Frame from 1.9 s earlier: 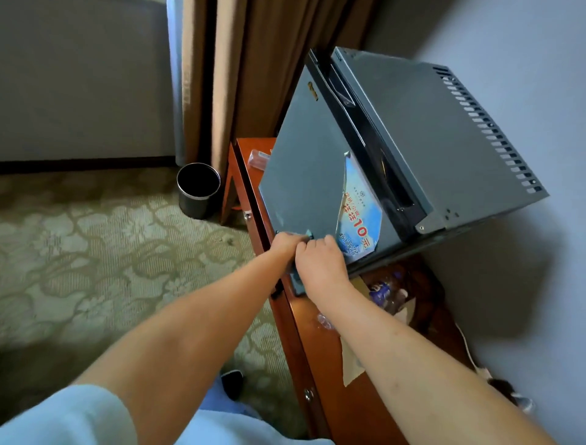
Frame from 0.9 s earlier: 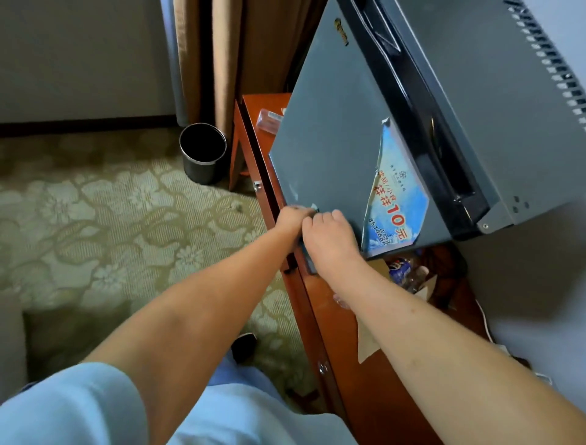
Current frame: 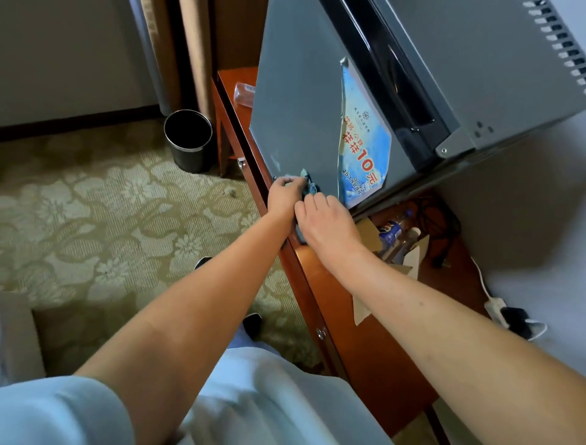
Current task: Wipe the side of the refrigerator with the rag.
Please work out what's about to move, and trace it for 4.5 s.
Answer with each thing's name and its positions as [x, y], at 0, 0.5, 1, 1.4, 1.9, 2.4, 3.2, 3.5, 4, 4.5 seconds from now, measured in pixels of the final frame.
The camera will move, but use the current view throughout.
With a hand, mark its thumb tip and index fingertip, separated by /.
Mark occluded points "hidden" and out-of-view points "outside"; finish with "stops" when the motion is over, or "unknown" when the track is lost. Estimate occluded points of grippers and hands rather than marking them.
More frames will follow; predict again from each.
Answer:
blue-green patterned rag: [309, 187] [333, 214] [313, 213] [304, 237] [285, 192] [278, 196] [260, 140] [272, 180] [265, 140] [263, 116]
left hand: [306, 184]/[303, 184] [329, 178]/[326, 179] [307, 197]/[308, 192] [295, 228]/[297, 225] [279, 202]/[278, 197] [279, 201]/[280, 198] [260, 150]/[261, 146] [275, 189]/[272, 184] [266, 149]/[265, 145] [264, 122]/[266, 122]
right hand: [313, 217]/[306, 209] [356, 250]/[353, 221] [335, 247]/[329, 228] [321, 253]/[313, 240] [297, 212]/[291, 200] [290, 205]/[283, 191] [271, 150]/[266, 136] [283, 192]/[277, 176] [278, 159]/[273, 141] [274, 135]/[269, 118]

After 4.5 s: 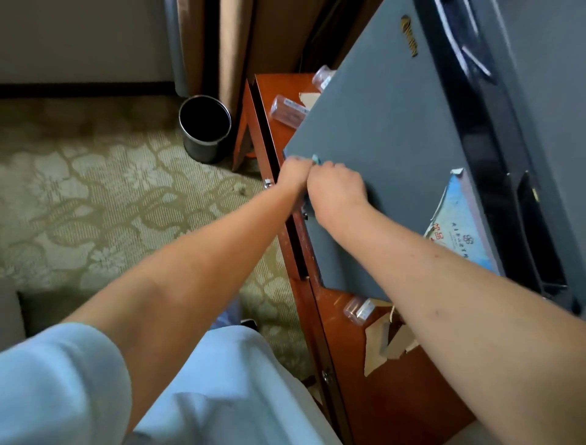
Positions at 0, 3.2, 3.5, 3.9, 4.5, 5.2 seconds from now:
blue-green patterned rag: [314, 163] [293, 194] [286, 138] [280, 144] [415, 48] outside
left hand: [311, 165]/[315, 168] [288, 186]/[288, 187] [275, 133]/[276, 135] [275, 112]/[276, 121] outside outside
right hand: [327, 192]/[321, 169] [300, 203]/[300, 190] [288, 155]/[284, 142] [294, 175]/[291, 141] [471, 146]/[514, 44] outside

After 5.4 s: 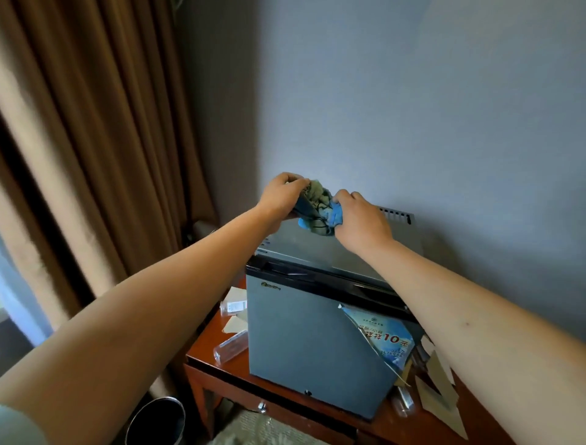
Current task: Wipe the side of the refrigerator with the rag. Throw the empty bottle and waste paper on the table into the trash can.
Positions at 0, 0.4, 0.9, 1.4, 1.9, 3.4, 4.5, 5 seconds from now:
blue-green patterned rag: [318, 208] [334, 230] [341, 236] [352, 240] [352, 240] hidden hidden hidden
clear empty bottle with narrow label: [232, 347] [232, 347] [232, 347] [232, 347] [232, 347] [232, 337] [183, 355] [131, 387]
left hand: [305, 179]/[305, 183] [328, 200]/[325, 201] [319, 205]/[321, 204] [271, 219]/[272, 211] [214, 231]/[218, 226] [218, 321]/[223, 325] [179, 354]/[177, 366] [123, 395]/[125, 395]
right hand: [346, 225]/[337, 201] [356, 243]/[355, 225] [362, 241]/[359, 218] [277, 245]/[280, 228] [219, 253]/[221, 241] [226, 336]/[236, 343] [167, 367]/[183, 375] [135, 395]/[138, 399]

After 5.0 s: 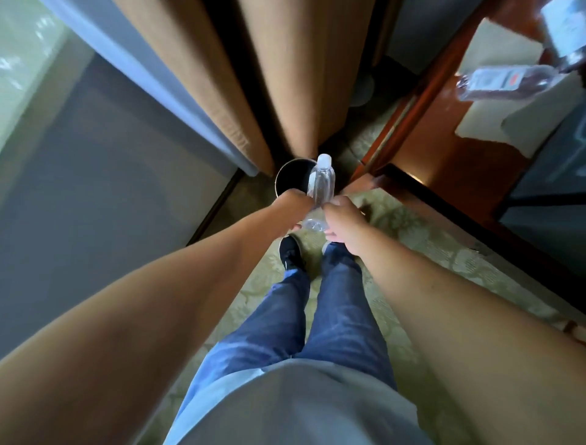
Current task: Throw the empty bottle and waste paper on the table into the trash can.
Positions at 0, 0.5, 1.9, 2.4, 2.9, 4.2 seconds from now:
clear empty bottle with narrow label: [319, 193] [305, 213] [318, 188] stops
empty bottle with white and orange label: [508, 82] [508, 82] [508, 82] [508, 82] [518, 79] [342, 160]
left hand: [311, 202]/[312, 201] [297, 216]/[298, 218] [411, 131]/[413, 126] unknown
right hand: [325, 205]/[323, 204] [310, 217]/[309, 221] [415, 151]/[412, 146] unknown

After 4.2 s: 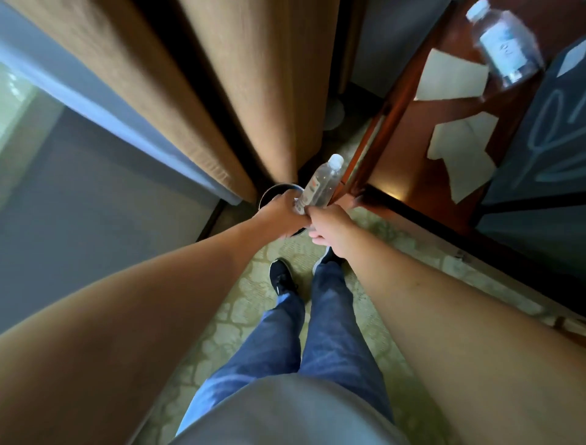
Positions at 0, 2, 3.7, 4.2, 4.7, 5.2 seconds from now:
empty bottle with white and orange label: [320, 186] [286, 202] stops
empty bottle with light blue label: [502, 46] [502, 46] [471, 67] [381, 96] [311, 193] [294, 238]
left hand: [313, 218]/[306, 198] [389, 114]/[393, 110] [482, 63]/[469, 60] [390, 102]/[386, 111] [310, 192]/[309, 201] [286, 236]/[288, 243]
right hand: [305, 209]/[307, 214] [391, 122]/[389, 123] unknown

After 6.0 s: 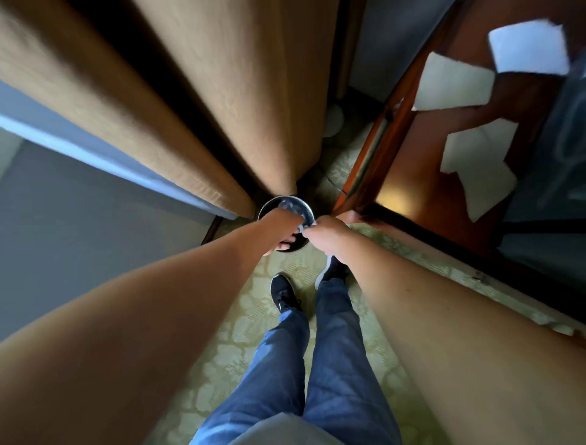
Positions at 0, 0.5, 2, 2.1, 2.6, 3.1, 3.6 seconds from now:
torn brown paper piece: [485, 139] [485, 139] [451, 157] [434, 165] [312, 202] [278, 250] [271, 237]
pointed brown paper piece: [483, 181] [483, 181] [422, 211] [408, 218] [316, 245] [303, 261] [291, 240]
left hand: [302, 218]/[304, 226] [411, 151]/[410, 158] [406, 183]/[407, 163] [388, 193]/[389, 176] [288, 232]/[291, 219] [266, 261]/[265, 259] [263, 251]/[263, 250]
right hand: [304, 230]/[310, 236] [418, 156]/[417, 162] [436, 207]/[459, 198] [424, 213]/[443, 202] [334, 234]/[335, 233] [315, 256]/[319, 254] [296, 244]/[297, 241]

